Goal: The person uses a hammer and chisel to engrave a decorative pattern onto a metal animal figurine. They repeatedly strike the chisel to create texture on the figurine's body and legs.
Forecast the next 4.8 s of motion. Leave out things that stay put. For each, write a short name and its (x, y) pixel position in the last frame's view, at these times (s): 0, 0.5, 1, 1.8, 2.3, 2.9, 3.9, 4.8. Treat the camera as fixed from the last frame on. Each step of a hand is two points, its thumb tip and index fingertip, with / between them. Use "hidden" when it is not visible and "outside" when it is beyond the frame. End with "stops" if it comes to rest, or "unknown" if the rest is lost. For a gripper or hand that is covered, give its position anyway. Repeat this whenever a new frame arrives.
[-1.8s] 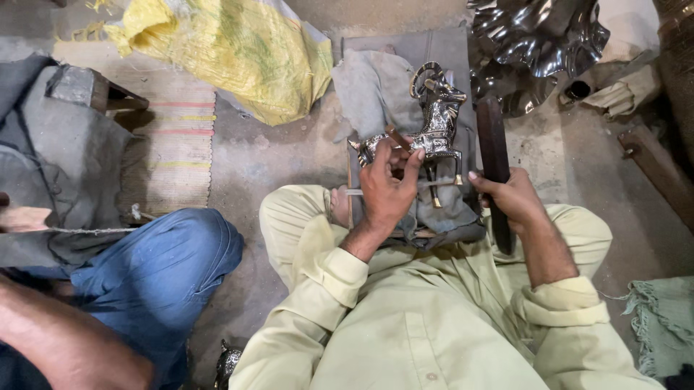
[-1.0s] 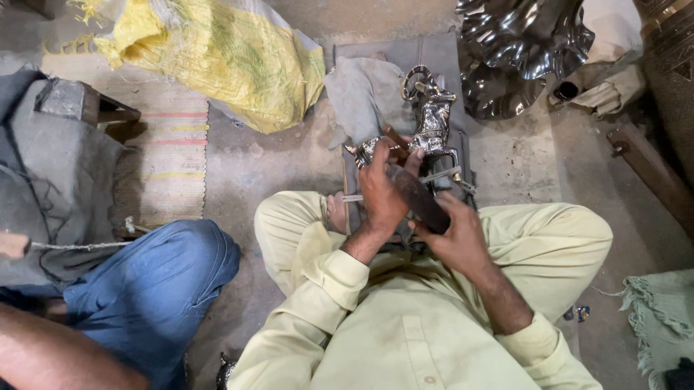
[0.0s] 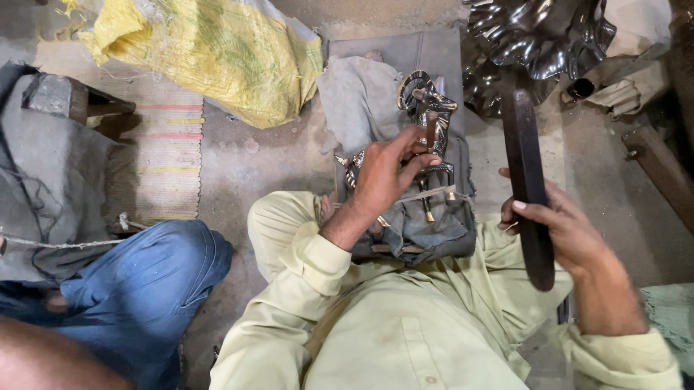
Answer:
dark wooden mallet bar: (528, 186) (530, 113) (529, 121) (539, 94) (521, 130) (546, 118) (550, 116) (535, 146)
small brown chisel: (429, 134) (440, 139) (438, 143) (436, 146) (434, 152) (440, 150) (445, 149) (446, 151)
left hand: (436, 157)/(428, 132) (437, 163)/(434, 136) (435, 161)/(433, 137) (437, 167)/(428, 146) (433, 165)/(429, 148) (431, 168)/(430, 145) stops
right hand: (517, 210)/(506, 179) (566, 140)/(558, 99) (576, 133)/(574, 94) (576, 127)/(583, 86) (570, 144)/(563, 105) (578, 144)/(579, 112) (567, 147)/(580, 120) (556, 160)/(570, 136)

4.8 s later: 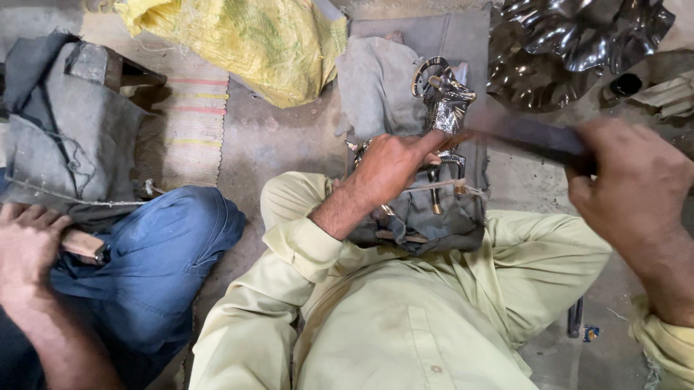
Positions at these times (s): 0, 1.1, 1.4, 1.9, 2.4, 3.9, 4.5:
dark wooden mallet bar: (548, 141) (533, 150) (565, 128) (521, 153) (553, 139) (525, 127) (512, 127)
small brown chisel: (454, 141) (444, 148) (446, 149) (431, 151) (433, 149) (415, 154) (414, 146)
left hand: (434, 160)/(443, 136) (417, 162)/(439, 137) (413, 162)/(437, 136) (415, 165)/(432, 138) (418, 165)/(428, 142) (390, 170)/(411, 146) (389, 162)/(407, 139)
right hand: (569, 157)/(586, 132) (557, 165)/(573, 145) (561, 161)/(578, 145) (556, 165)/(567, 147) (551, 160)/(570, 135) (541, 149)/(538, 120) (537, 142)/(552, 122)

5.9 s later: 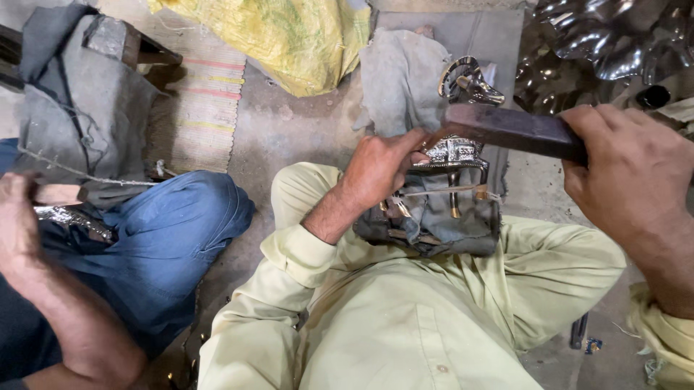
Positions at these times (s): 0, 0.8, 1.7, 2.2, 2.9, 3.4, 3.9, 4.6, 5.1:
dark wooden mallet bar: (528, 132) (512, 144) (514, 115) (512, 132) (501, 128) (500, 116) (482, 137) (498, 111) (490, 112)
small brown chisel: (430, 141) (416, 146) (411, 141) (408, 152) (403, 151) (403, 149) (398, 160) (396, 163) (391, 163)
left hand: (421, 158)/(426, 137) (408, 158)/(410, 141) (396, 162)/(405, 137) (401, 166)/(404, 149) (402, 165)/(398, 149) (401, 168)/(396, 156) (398, 173)/(394, 159) (390, 179)/(390, 162) (387, 183)/(387, 165)
right hand: (568, 150)/(577, 116) (545, 165)/(546, 128) (551, 141)/(545, 107) (544, 139)/(541, 111) (542, 136)/(541, 109) (535, 141)/(531, 108) (533, 141)/(525, 113) (525, 138)/(516, 107) (515, 135)/(517, 101)

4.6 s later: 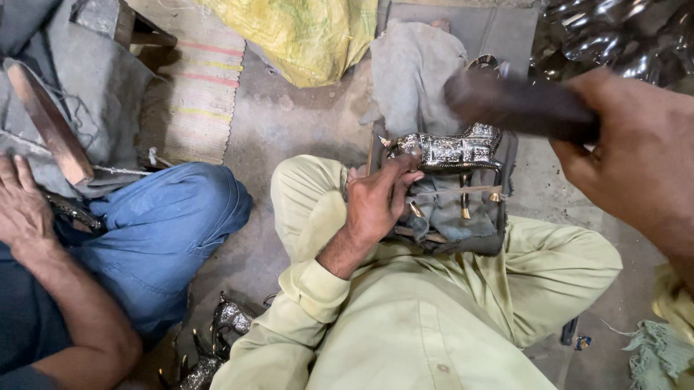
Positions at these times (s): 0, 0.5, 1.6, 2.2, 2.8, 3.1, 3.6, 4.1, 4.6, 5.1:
dark wooden mallet bar: (531, 108) (521, 109) (550, 212) (640, 125) (641, 110) (632, 124) (637, 130) (642, 128) (642, 129) (639, 140)
small brown chisel: (414, 159) (407, 158) (463, 113) (523, 123) (532, 125) (535, 129) (532, 135) (524, 141) (511, 145) (505, 151)
left hand: (406, 175)/(408, 157) (402, 179)/(404, 160) (468, 152)/(471, 127) (518, 151)/(511, 122) (519, 153)/(522, 126) (521, 154)/(525, 129) (511, 159)/(524, 130) (505, 163)/(516, 135) (489, 162)/(505, 138) (477, 167)/(499, 145)
right hand: (558, 137)/(551, 105) (547, 134)/(551, 99) (522, 231)/(529, 218) (613, 152)/(642, 134) (664, 143)/(692, 113) (669, 149)/(688, 116) (663, 151)/(689, 126) (663, 164)/(681, 134) (658, 171)/(671, 140) (651, 177)/(660, 154)

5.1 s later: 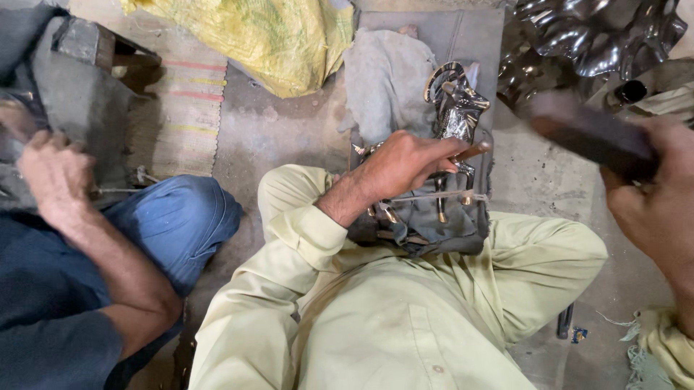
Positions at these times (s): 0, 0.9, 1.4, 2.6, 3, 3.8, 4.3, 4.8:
dark wooden mallet bar: (596, 135) (596, 149) (573, 158) (564, 161) (539, 163) (541, 149) (554, 151) (521, 155)
small brown chisel: (468, 153) (477, 155) (476, 157) (458, 161) (447, 162) (435, 160) (428, 159) (409, 142)
left hand: (444, 169)/(462, 147) (451, 173)/(464, 151) (449, 171)/(457, 153) (435, 175)/(447, 155) (416, 172)/(445, 152) (413, 174)/(426, 154) (402, 169)/(419, 153) (402, 163)/(402, 138)
right hand: (610, 170)/(616, 148) (582, 173)/(603, 155) (576, 181)/(599, 174) (571, 181)/(590, 166) (568, 182)/(579, 167) (556, 166)/(570, 150) (547, 169)/(562, 161) (542, 184)/(555, 163)

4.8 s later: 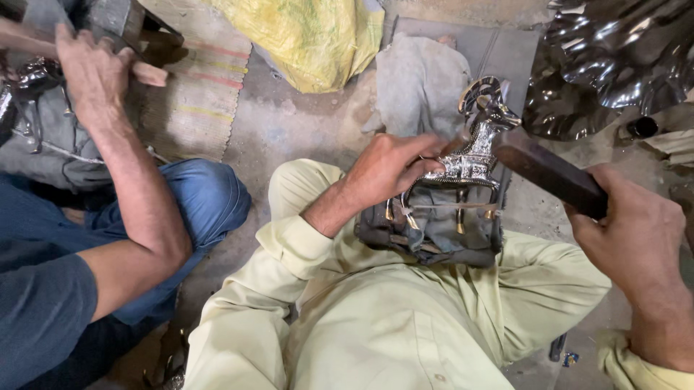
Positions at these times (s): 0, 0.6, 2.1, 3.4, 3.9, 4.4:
dark wooden mallet bar: (553, 174) (565, 111) (530, 111) (537, 214) (548, 186) (487, 62)
small brown chisel: (448, 148) (439, 144) (414, 152) (330, 134) (405, 109) (404, 111)
left hand: (437, 169)/(442, 144) (428, 169)/(428, 147) (409, 173)/(408, 150) (350, 161)/(344, 137) (404, 141)/(411, 118) (399, 141)/(406, 124)
right hand: (572, 205)/(587, 186) (560, 154)/(575, 129) (548, 150)/(561, 121) (514, 227)/(519, 216) (531, 208)/(525, 189) (509, 100)/(499, 61)

